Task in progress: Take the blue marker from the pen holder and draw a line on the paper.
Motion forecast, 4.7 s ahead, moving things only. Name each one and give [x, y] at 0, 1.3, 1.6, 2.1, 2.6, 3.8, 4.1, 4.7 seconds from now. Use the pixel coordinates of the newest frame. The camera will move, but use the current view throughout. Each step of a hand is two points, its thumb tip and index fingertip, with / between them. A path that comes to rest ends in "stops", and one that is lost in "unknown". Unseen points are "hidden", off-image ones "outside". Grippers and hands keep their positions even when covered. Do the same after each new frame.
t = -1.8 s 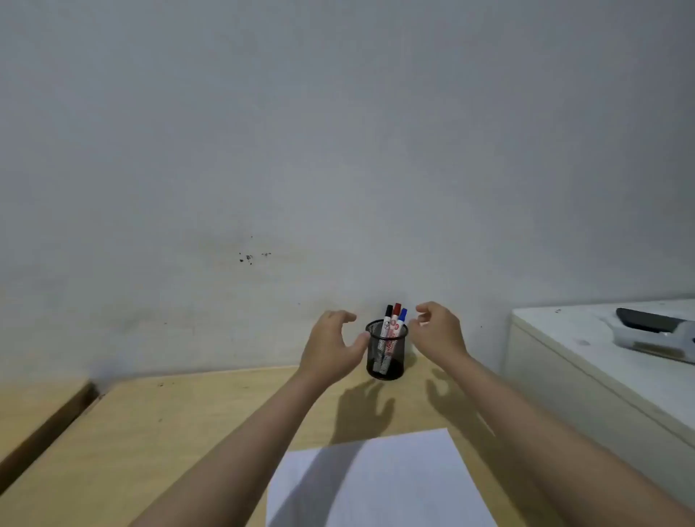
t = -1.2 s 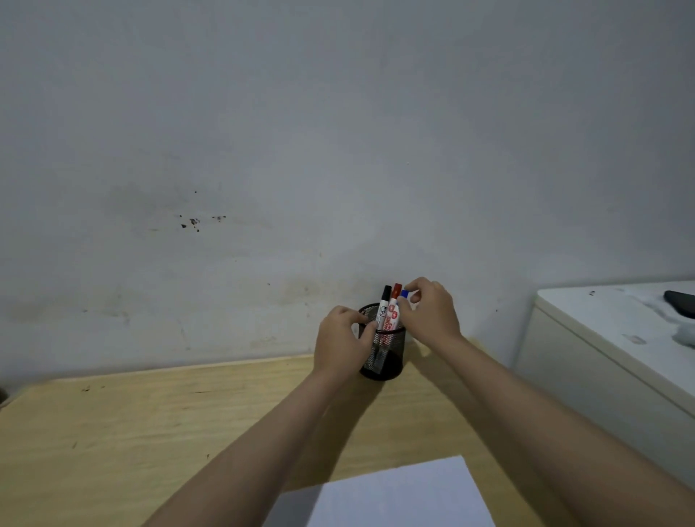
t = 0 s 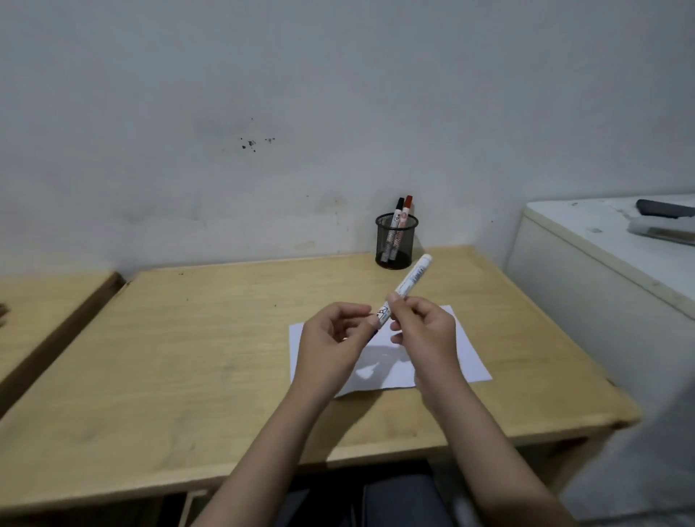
blue marker: [399, 293] [419, 290] [335, 289] [327, 309] [323, 309] [404, 287] [404, 284] [369, 271]
blue marker cap: hidden [317, 301] [291, 294] [291, 294] [291, 294] [339, 284] [350, 285] [340, 267]
left hand: [377, 321]/[373, 313] [314, 301]/[307, 282] [295, 345]/[284, 329] [299, 350]/[289, 330] [299, 348]/[288, 330] [336, 291]/[339, 286] [347, 292]/[350, 285] [346, 269]/[345, 267]
right hand: [390, 293]/[386, 310] [381, 287]/[385, 304] [300, 290]/[314, 290] [298, 310]/[313, 315] [297, 317]/[310, 315] [376, 264]/[385, 285] [369, 265]/[384, 285] [359, 275]/[370, 262]

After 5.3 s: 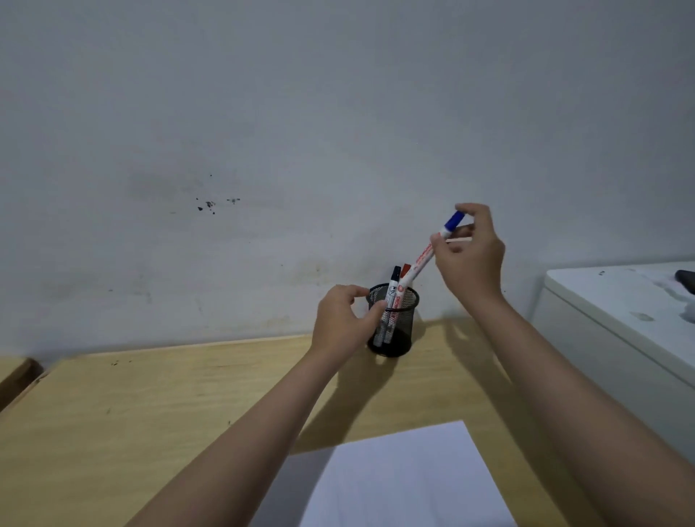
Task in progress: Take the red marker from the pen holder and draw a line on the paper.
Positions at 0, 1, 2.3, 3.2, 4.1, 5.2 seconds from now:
blue marker: [428, 255] hidden [398, 308] stops
red marker: [397, 304] [400, 286] outside outside [305, 435] [292, 444]
blue marker cap: [454, 221] hidden [408, 276] stops
red marker cap: [405, 269] [401, 259] outside [248, 449] [249, 441] [249, 441]
left hand: [383, 298]/[371, 292] [382, 298]/[372, 294] outside [248, 451]/[251, 423] [270, 512]/[247, 480] [256, 510]/[242, 472]
right hand: [439, 233]/[454, 209] [397, 262]/[401, 255] outside outside [251, 436]/[274, 443] [253, 454]/[273, 459]

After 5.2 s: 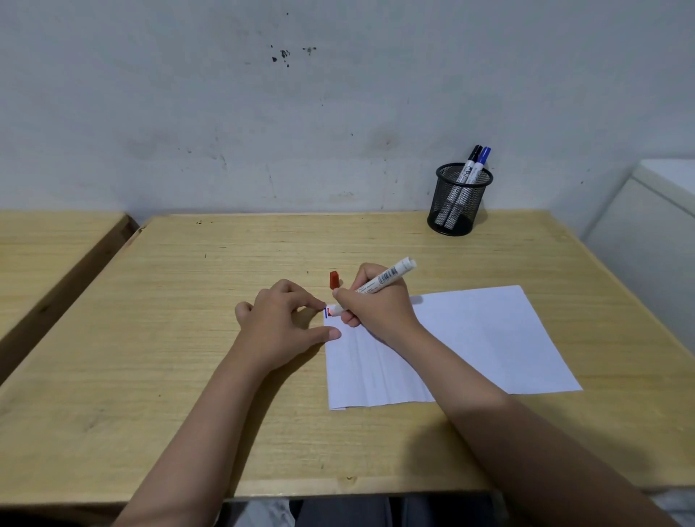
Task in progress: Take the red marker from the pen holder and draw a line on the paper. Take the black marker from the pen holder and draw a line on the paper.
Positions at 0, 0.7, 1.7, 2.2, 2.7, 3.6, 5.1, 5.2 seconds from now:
red marker: [371, 287] [409, 271] [444, 232] [423, 224] [513, 137] [470, 185] stops
black marker: [459, 185] [459, 185] [459, 185] [459, 185] [459, 185] [464, 175] [448, 403] [455, 401]
red marker cap: [335, 279] [335, 280] [378, 258] [401, 214] [572, 76] [488, 153] stops
black marker cap: [476, 152] [476, 152] [476, 152] [476, 152] [476, 152] [476, 146] [387, 460] [393, 461]
left hand: [343, 329]/[327, 304] [334, 285]/[346, 270] [387, 275]/[379, 250] [406, 220]/[406, 206] [456, 170]/[444, 159] [469, 174]/[445, 164] [402, 460]/[399, 447] [411, 468]/[406, 440]
right hand: [337, 292]/[356, 295] [382, 244]/[392, 259] [404, 221]/[430, 244] [433, 234]/[447, 208] [542, 101]/[572, 59] [471, 149]/[479, 142] [422, 393]/[405, 417] [417, 395]/[404, 421]

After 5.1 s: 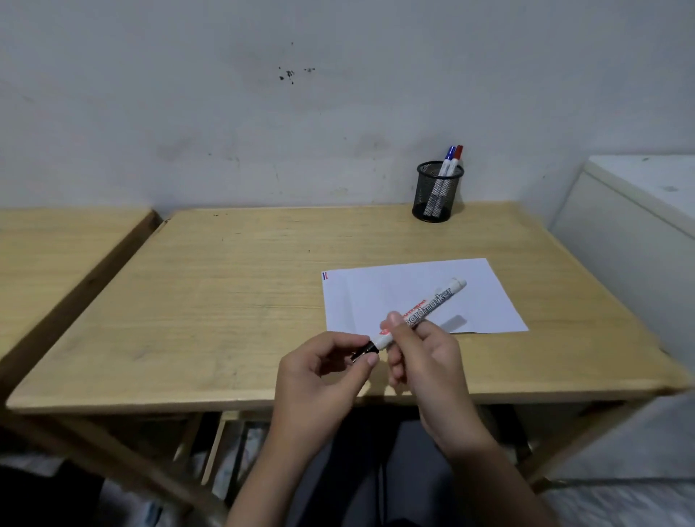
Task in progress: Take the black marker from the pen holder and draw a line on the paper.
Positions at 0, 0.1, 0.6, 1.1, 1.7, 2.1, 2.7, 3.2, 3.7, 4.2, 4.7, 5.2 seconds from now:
black marker: [410, 319] [415, 318] [466, 280] [464, 277] [375, 243] [363, 255] [360, 256] [380, 251] [397, 231] [408, 213] [408, 197] [418, 179]
black marker cap: [364, 352] [368, 350] [363, 314] [320, 252] [321, 258] [321, 258] [321, 258] [321, 258] [332, 229] [349, 221] [351, 196] [401, 163]
left hand: [376, 357]/[372, 344] [381, 357]/[378, 339] [361, 320]/[371, 315] [320, 256]/[327, 244] [336, 293]/[322, 272] [335, 288]/[326, 272] [330, 282]/[325, 271] [332, 285]/[328, 243] [327, 229]/[332, 219] [342, 223]/[347, 213] [342, 198]/[344, 188] [399, 155]/[398, 146]
right hand: [391, 312]/[380, 333] [387, 313]/[380, 338] [428, 270]/[415, 284] [427, 273]/[421, 285] [332, 239]/[352, 245] [335, 253]/[351, 258] [340, 262]/[352, 259] [350, 243]/[365, 251] [365, 212]/[385, 228] [366, 197]/[388, 211] [363, 166]/[364, 203] [414, 176]/[420, 162]

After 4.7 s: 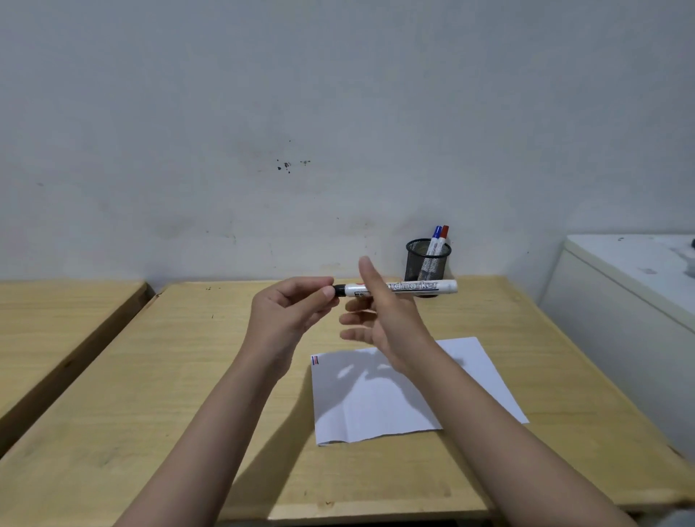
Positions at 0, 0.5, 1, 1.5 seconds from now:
black marker: [395, 288] [405, 269] [462, 202] [443, 250]
black marker cap: [339, 290] [388, 255] [478, 175] [450, 233]
left hand: [330, 291]/[331, 282] [386, 248]/[384, 238] [428, 244]/[411, 237] [432, 248]/[415, 244]
right hand: [350, 263]/[352, 296] [400, 267]/[405, 254] [472, 186]/[480, 167] [446, 243]/[451, 224]

